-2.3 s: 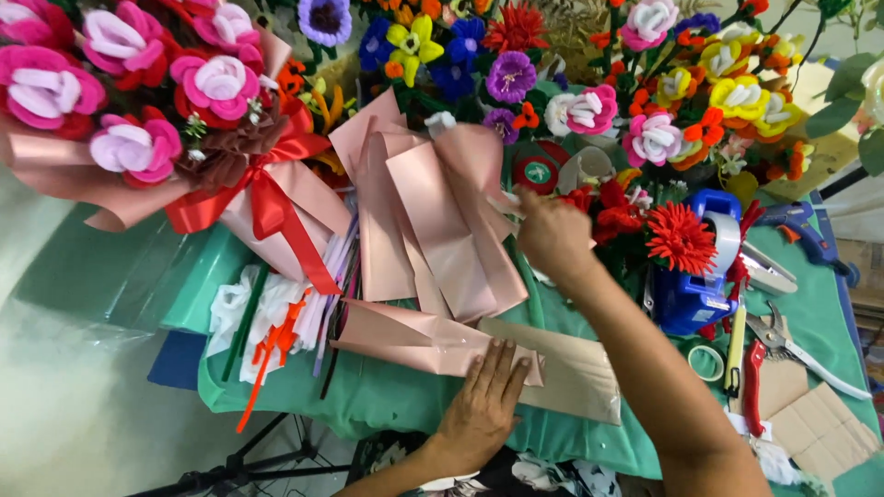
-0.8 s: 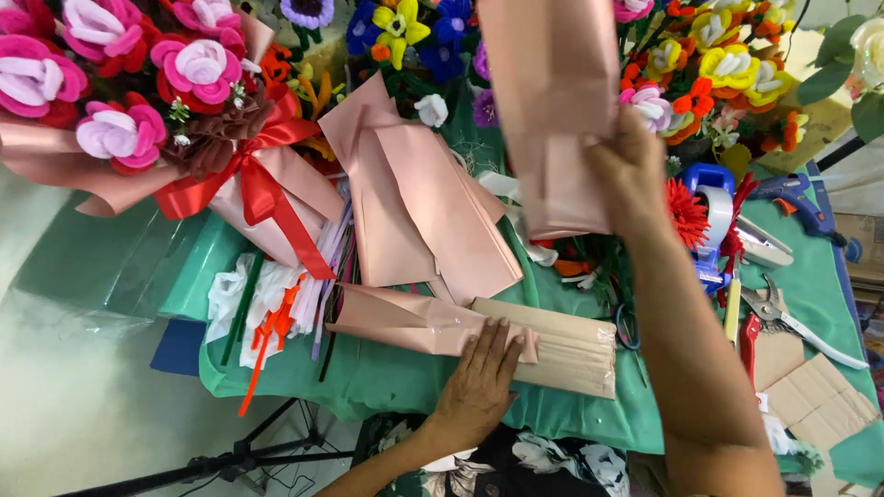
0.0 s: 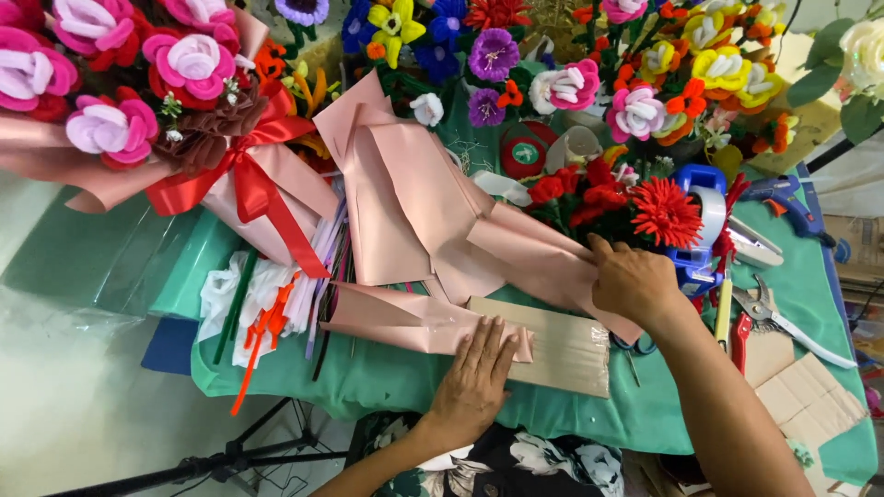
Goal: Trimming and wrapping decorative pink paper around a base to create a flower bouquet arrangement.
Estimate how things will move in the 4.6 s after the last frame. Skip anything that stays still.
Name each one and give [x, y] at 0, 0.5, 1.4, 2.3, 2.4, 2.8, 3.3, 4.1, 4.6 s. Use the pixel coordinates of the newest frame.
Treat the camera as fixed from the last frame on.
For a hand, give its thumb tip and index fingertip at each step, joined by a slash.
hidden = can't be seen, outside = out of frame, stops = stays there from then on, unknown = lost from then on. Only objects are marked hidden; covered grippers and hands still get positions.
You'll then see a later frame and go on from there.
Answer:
folded pink wrapping sheet: [546, 269] [467, 262] stops
folded pink wrapping sheet: [550, 248] [575, 269] stops
folded pink wrapping sheet: [431, 200] [431, 200] [377, 216] [379, 107] [377, 108] [401, 127] [392, 116] [403, 209] [403, 209]
folded pink wrapping sheet: hidden hidden hidden hidden hidden [460, 258] [465, 224] [449, 172] [482, 189]
flat pink wrapping sheet: [352, 115] [352, 115] [352, 115] hidden hidden hidden hidden [424, 38] [429, 38]
right hand: [598, 274]/[589, 233] [453, 199]/[452, 170] [414, 193]/[406, 193] [416, 105]/[417, 111] [415, 129]/[405, 130] [457, 174]/[462, 175] [459, 136]/[448, 133] [468, 126]/[483, 106] [503, 355]/[497, 304]

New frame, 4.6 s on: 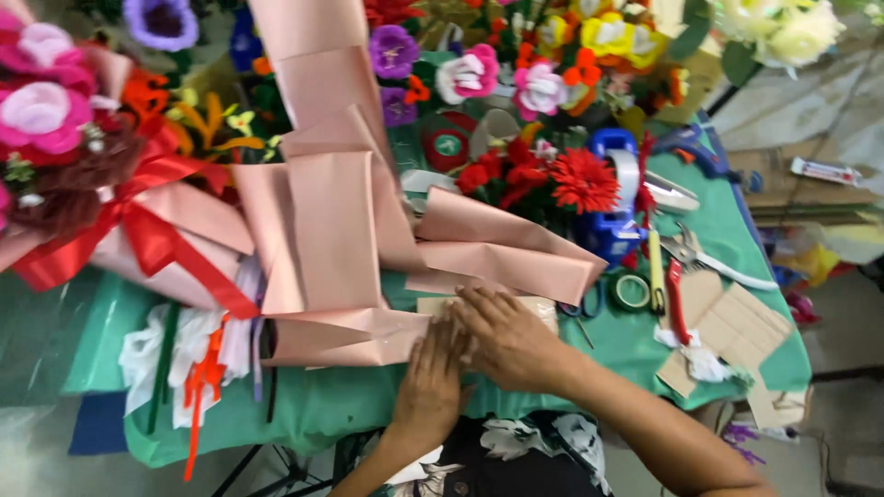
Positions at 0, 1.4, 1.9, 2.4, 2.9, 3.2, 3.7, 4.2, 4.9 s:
cardboard block with pink paper attached: [472, 326] hidden [360, 138] [326, 164] [296, 218] stops
folded pink wrapping sheet: [334, 232] [345, 251] [337, 239] [299, 272] [357, 247] [400, 239] [404, 229] [383, 247] [512, 233]
folded pink wrapping sheet: [269, 235] [269, 235] [269, 235] [269, 235] [269, 235] [269, 235] [281, 256] [301, 233] [490, 225]
folded pink wrapping sheet: [380, 186] [380, 186] [380, 186] [380, 186] [380, 186] [380, 186] [380, 186] [363, 218] [350, 244]
left hand: [476, 385]/[465, 330] [374, 296]/[339, 263] [354, 283]/[336, 232] [254, 337]/[231, 283] [389, 280]/[361, 234] [338, 276]/[322, 252] [295, 269]/[276, 238] [393, 275]/[364, 227] [333, 240]/[293, 221]
right hand: [465, 352]/[449, 303] [483, 230]/[472, 148] [379, 168]/[381, 101] [371, 196]/[368, 137] [346, 224]/[343, 195] [382, 211]/[385, 210] [389, 191]/[390, 179] [347, 192]/[351, 196] [512, 212]/[504, 197]

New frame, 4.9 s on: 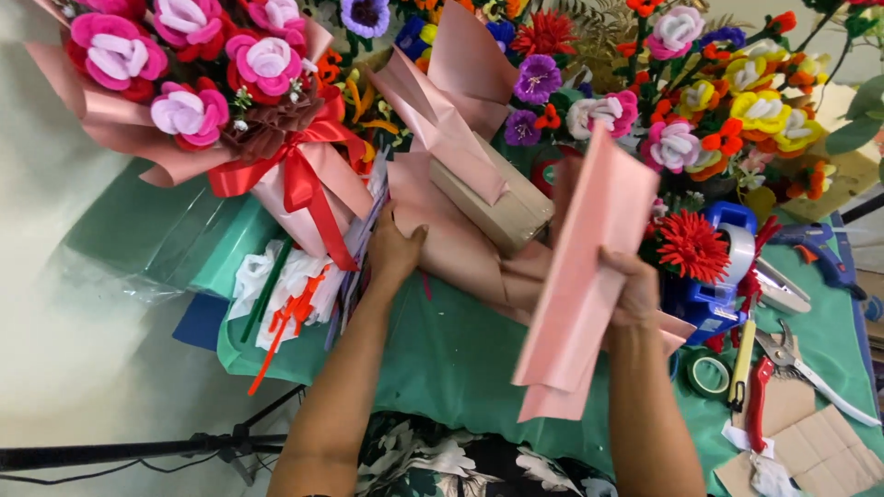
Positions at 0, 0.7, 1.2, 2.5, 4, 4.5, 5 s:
folded pink wrapping sheet: [591, 276] [514, 270] [444, 231] hidden [450, 242] [450, 242] hidden
folded pink wrapping sheet: [580, 260] [514, 247] [430, 204] [371, 165] [371, 165] hidden hidden
folded pink wrapping sheet: [449, 235] [332, 293] [285, 301] [442, 260] [400, 277] [403, 205] [411, 232]
left hand: [424, 228]/[395, 202] [291, 297]/[228, 243] [269, 357]/[227, 315] [410, 278]/[393, 235] [377, 271]/[362, 248] [375, 189]/[362, 166] [402, 235]/[369, 190]
right hand: [600, 256]/[595, 240] [538, 228]/[533, 229] [435, 206]/[433, 156] [512, 224]/[469, 234] [578, 309]/[575, 294] [597, 307]/[593, 294] [620, 308]/[616, 291]

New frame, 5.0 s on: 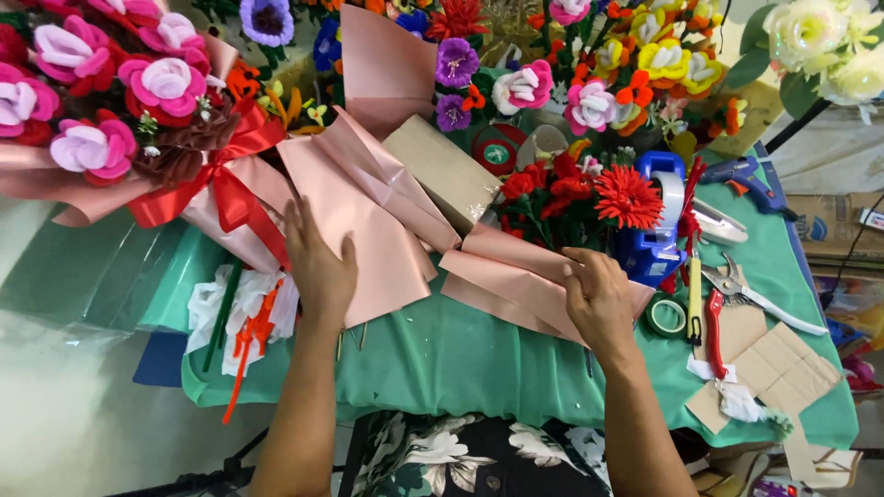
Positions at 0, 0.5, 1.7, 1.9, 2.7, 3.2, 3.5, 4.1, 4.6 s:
folded pink wrapping sheet: [359, 235] [329, 208] stops
flat pink wrapping sheet: [387, 66] [384, 71] [394, 4] [400, 97] [476, 357] [475, 326] [464, 292] [432, 313] [418, 309]
flat pink wrapping sheet: hidden hidden [406, 49] [396, 106] [366, 278] [360, 287] [388, 325] [392, 339] [406, 337]
left hand: [350, 239]/[306, 200] [353, 97]/[326, 68] [310, 46]/[313, 42] [327, 133]/[324, 131] [381, 320]/[377, 318] [381, 332]/[381, 324] [409, 348]/[411, 353] [385, 337]/[382, 331] [404, 338]/[399, 346]
right hand: [570, 271]/[564, 254] [536, 274]/[528, 259] [560, 286]/[553, 271] [575, 290]/[566, 276] [535, 373]/[521, 336] [548, 319]/[528, 295] [539, 306]/[526, 285] [512, 315]/[500, 300] [491, 305]/[477, 281]

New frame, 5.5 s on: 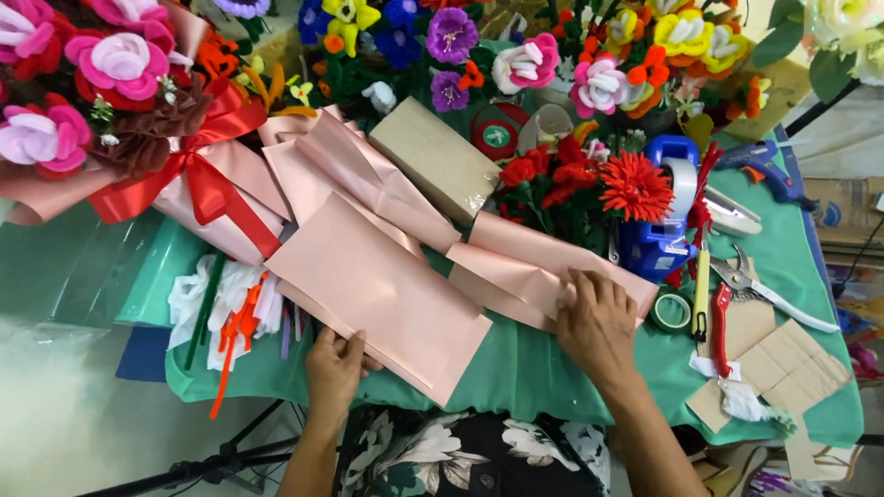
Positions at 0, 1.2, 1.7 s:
folded pink wrapping sheet: [525, 287] [433, 294] [426, 297]
folded pink wrapping sheet: [559, 260] [551, 272] [543, 276]
flat pink wrapping sheet: [380, 293] [353, 295] [353, 295]
flat pink wrapping sheet: [366, 315] [344, 319] [344, 319]
left hand: [364, 335]/[362, 330] [444, 307]/[442, 292] [428, 301]/[436, 296]
right hand: [567, 306]/[572, 272] [569, 286]/[580, 257] [592, 288]/[586, 287]

